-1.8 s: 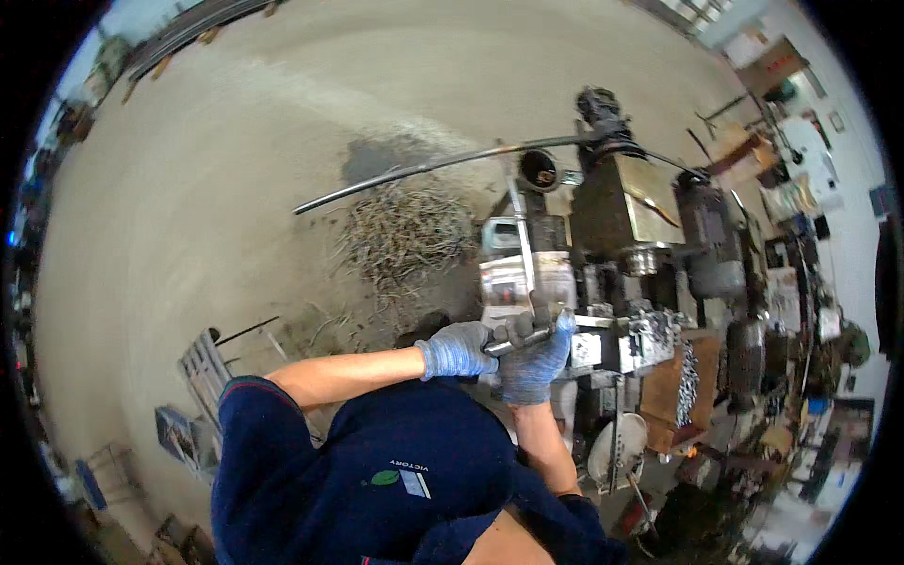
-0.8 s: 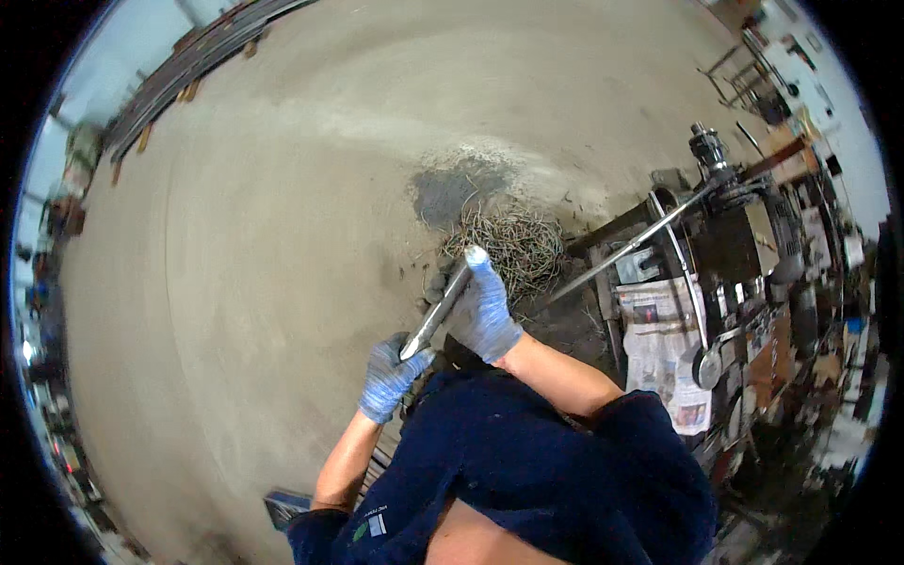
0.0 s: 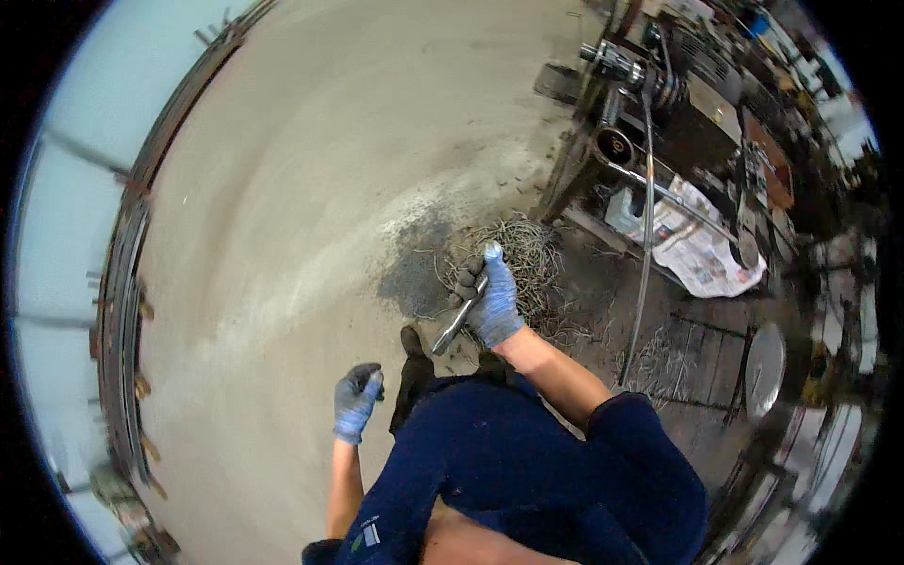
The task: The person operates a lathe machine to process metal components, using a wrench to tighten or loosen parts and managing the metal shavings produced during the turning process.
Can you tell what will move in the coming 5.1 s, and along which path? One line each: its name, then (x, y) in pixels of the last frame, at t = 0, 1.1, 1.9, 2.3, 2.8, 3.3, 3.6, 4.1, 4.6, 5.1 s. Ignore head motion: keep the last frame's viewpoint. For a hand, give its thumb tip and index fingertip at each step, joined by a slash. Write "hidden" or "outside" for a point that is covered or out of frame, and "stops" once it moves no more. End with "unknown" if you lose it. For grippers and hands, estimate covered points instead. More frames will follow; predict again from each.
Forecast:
short steel bar: (459, 316) (454, 34) (612, 113) (616, 145) (617, 129) (617, 95) (631, 68) (654, 34) (642, 40) (651, 38)
left hand: (379, 374)/(379, 368) (466, 49)/(470, 50) (579, 55)/(587, 64) (579, 71)/(586, 77) (578, 65)/(587, 77) (576, 66)/(579, 79) (578, 67)/(584, 80) (573, 71)/(578, 81) stops
right hand: (495, 243)/(479, 265) (512, 70)/(503, 76) (645, 144)/(627, 135) (628, 172)/(617, 160) (629, 161)/(618, 145) (639, 136)/(624, 116) (655, 95)/(633, 87) (674, 40)/(652, 46) (649, 33)/(645, 35) (644, 24)/(643, 27)

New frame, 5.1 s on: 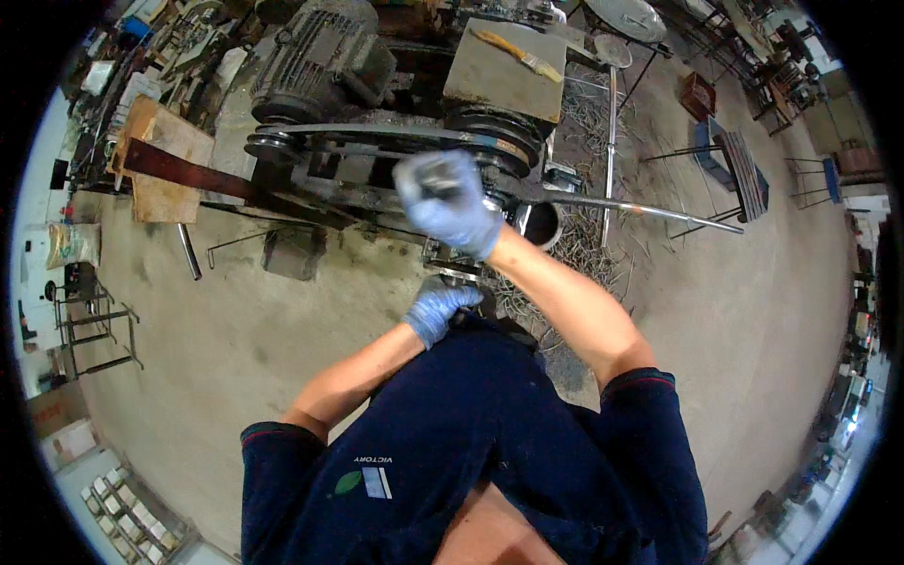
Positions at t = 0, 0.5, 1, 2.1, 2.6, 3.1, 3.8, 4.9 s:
short steel bar: (441, 181) (614, 225) (520, 225) (547, 475) (600, 475) (669, 437) (758, 320) (710, 70)
long curved steel clamping lever: (633, 208) (633, 208) (633, 208) (633, 208) (633, 208) (620, 225) (632, 230) (591, 270)
lathe spindle clamp collar assembly: (455, 263) (462, 252) (469, 261) (474, 250) stops
left hand: (481, 296)/(476, 286) (479, 298)/(477, 285) (474, 293)/(468, 291) (413, 317)/(413, 318) (651, 308)/(647, 291) (689, 256)/(685, 238) (716, 244)/(711, 236) (648, 239)/(638, 245)
right hand: (390, 190)/(394, 192) (676, 215)/(650, 235) (611, 197)/(569, 225) (553, 451)/(544, 461) (613, 456)/(602, 462) (673, 419)/(666, 424) (754, 304)/(750, 313) (710, 63)/(701, 63)

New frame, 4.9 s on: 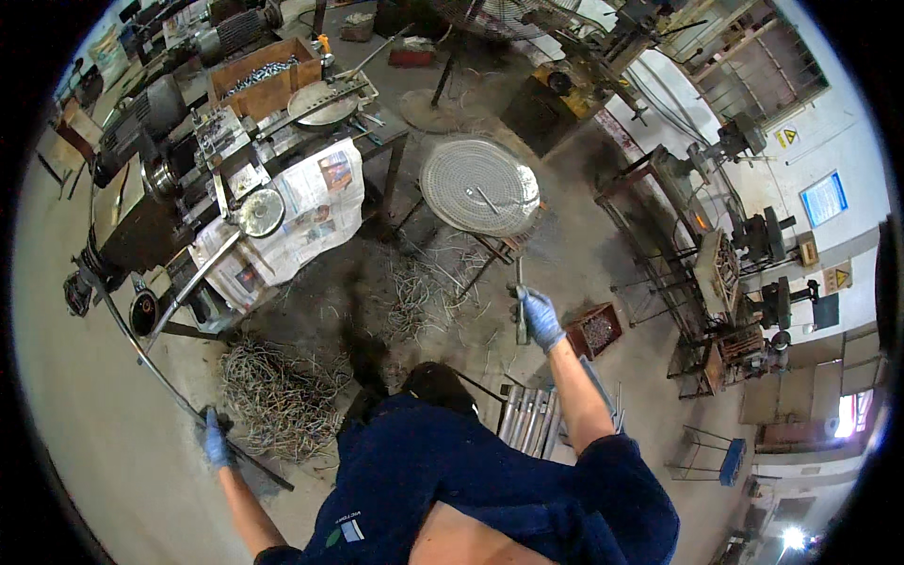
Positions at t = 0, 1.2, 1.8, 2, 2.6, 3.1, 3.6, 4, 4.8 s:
short steel bar: (520, 301) (499, 188) stops
long curved steel clamping lever: (167, 384) (173, 423) (156, 382) (154, 395) (165, 383) (160, 379) (155, 403) (158, 417) (144, 403)
small cylindrical metal workpiece: (469, 192) hidden (387, 155) (274, 129) (187, 186) hidden hidden hidden hidden
left hand: (209, 407)/(210, 407) (273, 486)/(261, 496) (241, 470)/(238, 470) (230, 486)/(226, 484) (254, 464)/(247, 461) (243, 459)/(241, 455) (220, 482)/(217, 479) (214, 489)/(211, 485) (207, 493)/(204, 493)
right hand: (518, 291)/(515, 287) (467, 218)/(468, 208) (384, 160)/(388, 165) (270, 129)/(273, 133) (186, 189)/(185, 184) (168, 148)/(175, 162) (154, 149)/(169, 169) (154, 147)/(161, 164) (188, 184)/(197, 176)

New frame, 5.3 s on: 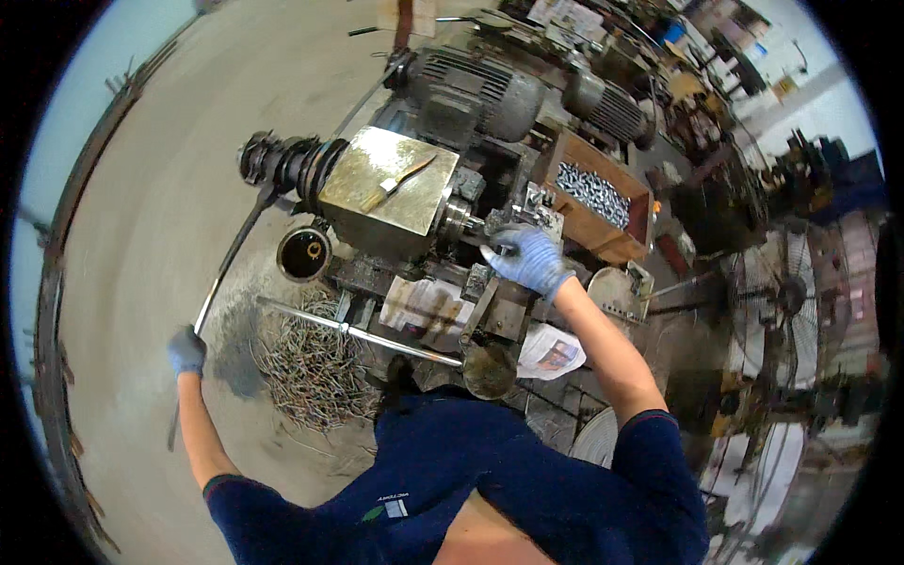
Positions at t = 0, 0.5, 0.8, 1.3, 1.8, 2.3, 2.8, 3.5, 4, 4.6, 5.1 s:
long curved steel clamping lever: (216, 282) (222, 289) (231, 313) (242, 323) stops
small cylindrical metal workpiece: (493, 244) (484, 237) (479, 232) (470, 224) stops
left hand: (202, 339)/(203, 328) (203, 375)/(200, 374) (221, 403)/(220, 407) (304, 352)/(297, 346) (331, 323)/(336, 312) (339, 315)/(338, 308) (345, 314)/(339, 307) (341, 314)/(335, 311) (339, 315)/(336, 311) (352, 312)/(346, 308) (337, 326)/(331, 315)
right hand: (486, 248)/(494, 241) (495, 198)/(474, 210) (491, 201)/(469, 212) (549, 288)/(521, 287) (523, 409)/(510, 410) (524, 402)/(512, 403) (518, 396)/(501, 401) (518, 394)/(502, 398) (518, 394)/(502, 398) (519, 395)/(503, 398) (526, 391)/(513, 392)

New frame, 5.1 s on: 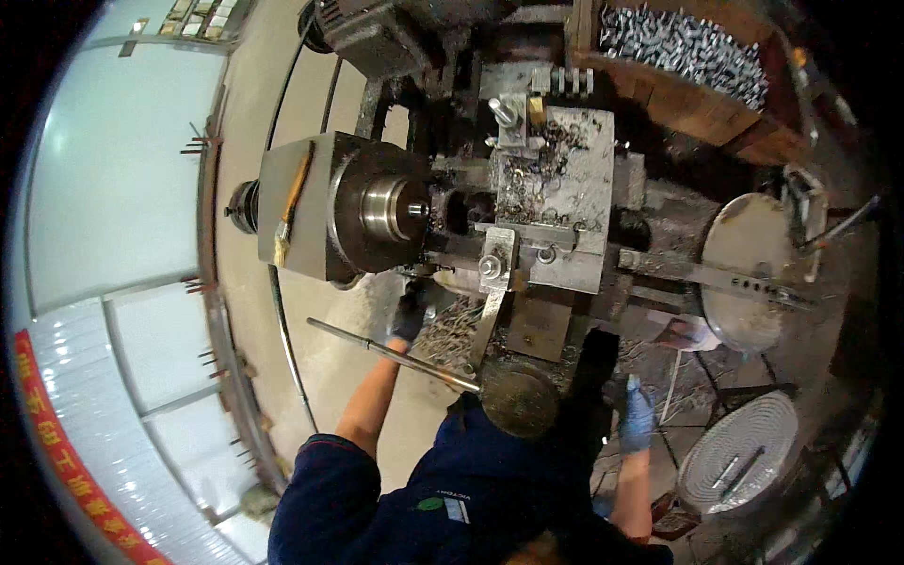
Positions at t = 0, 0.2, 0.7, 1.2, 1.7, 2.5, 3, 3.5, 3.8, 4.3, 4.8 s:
steel wrench: hidden hidden hidden hidden hidden hidden (812, 152) (793, 162) (803, 172) stops
steel feed lever with round disc: (845, 223) (845, 223) (845, 223) (845, 223) (845, 223) (845, 223) (845, 223) (845, 223) (845, 223) (834, 221) (835, 328)
left hand: (425, 301)/(420, 289) (428, 309)/(425, 299) (398, 322)/(404, 320) (380, 314)/(386, 310) (385, 349)/(390, 343) (392, 359)/(396, 354) (397, 388)/(402, 381) (400, 360)/(402, 354) (395, 365)/(398, 359) (386, 323)/(399, 328) (385, 302)/(392, 301)
right hand: (633, 379)/(620, 376) (637, 383)/(625, 382) (625, 387)/(623, 378) (748, 352)/(751, 344) (772, 157)/(770, 180) (848, 157)/(831, 159) (789, 142)/(775, 132) (739, 166)/(740, 163) (794, 170)/(800, 176) (844, 230)/(846, 210) (827, 324)/(838, 314)

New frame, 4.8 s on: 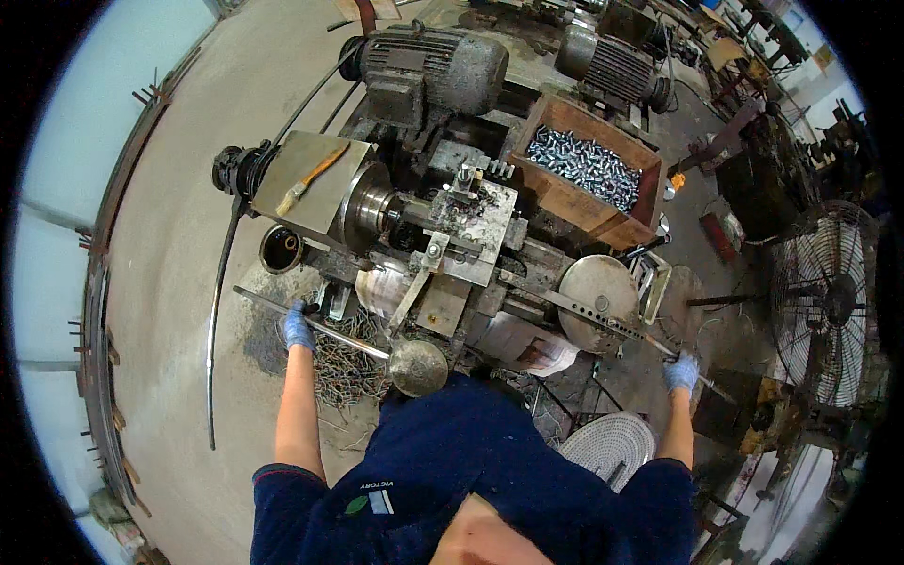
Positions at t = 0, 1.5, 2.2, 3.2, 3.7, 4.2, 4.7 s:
steel feed lever with round disc: (678, 363) (597, 430) (595, 414) (583, 407) (579, 409) (558, 410) (551, 408)
lathe tool carriage: (469, 227) (448, 215) (457, 220) (467, 221) (461, 223) (436, 218) (431, 214)
left hand: (299, 299)/(303, 301) (294, 284)/(302, 285) (332, 271)/(333, 267) (363, 268)/(353, 260) (361, 265)/(352, 261) (355, 263)/(347, 256) (354, 262)/(345, 254)
right hand: (670, 360)/(681, 354) (586, 437)/(596, 442) (582, 439)/(591, 445) (564, 444)/(564, 450) (551, 444)/(552, 450) (529, 445)/(530, 448) (526, 437)/(527, 440)

